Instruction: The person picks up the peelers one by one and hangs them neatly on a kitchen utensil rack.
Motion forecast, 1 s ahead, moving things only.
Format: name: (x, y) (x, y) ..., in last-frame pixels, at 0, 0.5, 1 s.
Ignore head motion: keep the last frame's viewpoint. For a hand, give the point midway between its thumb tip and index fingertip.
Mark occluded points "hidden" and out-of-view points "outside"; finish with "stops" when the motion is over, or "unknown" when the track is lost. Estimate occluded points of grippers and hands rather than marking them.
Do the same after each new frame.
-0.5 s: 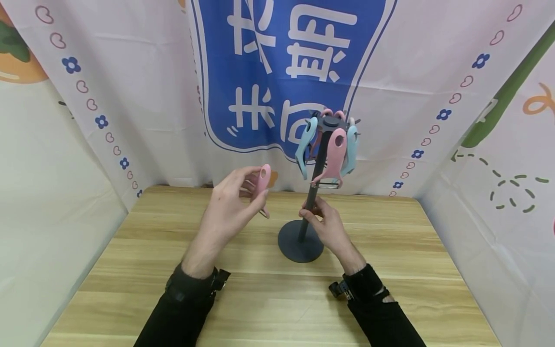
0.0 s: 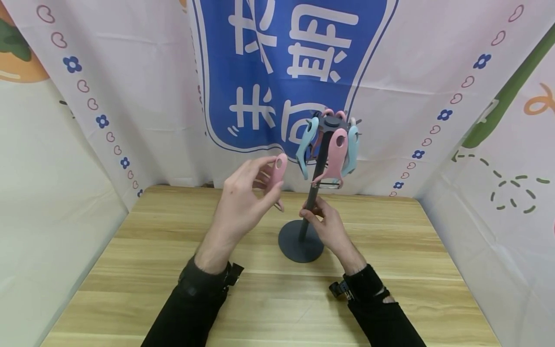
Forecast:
pink peeler: (276, 176) (291, 165) (303, 156)
left hand: (271, 173) (285, 162) (296, 152)

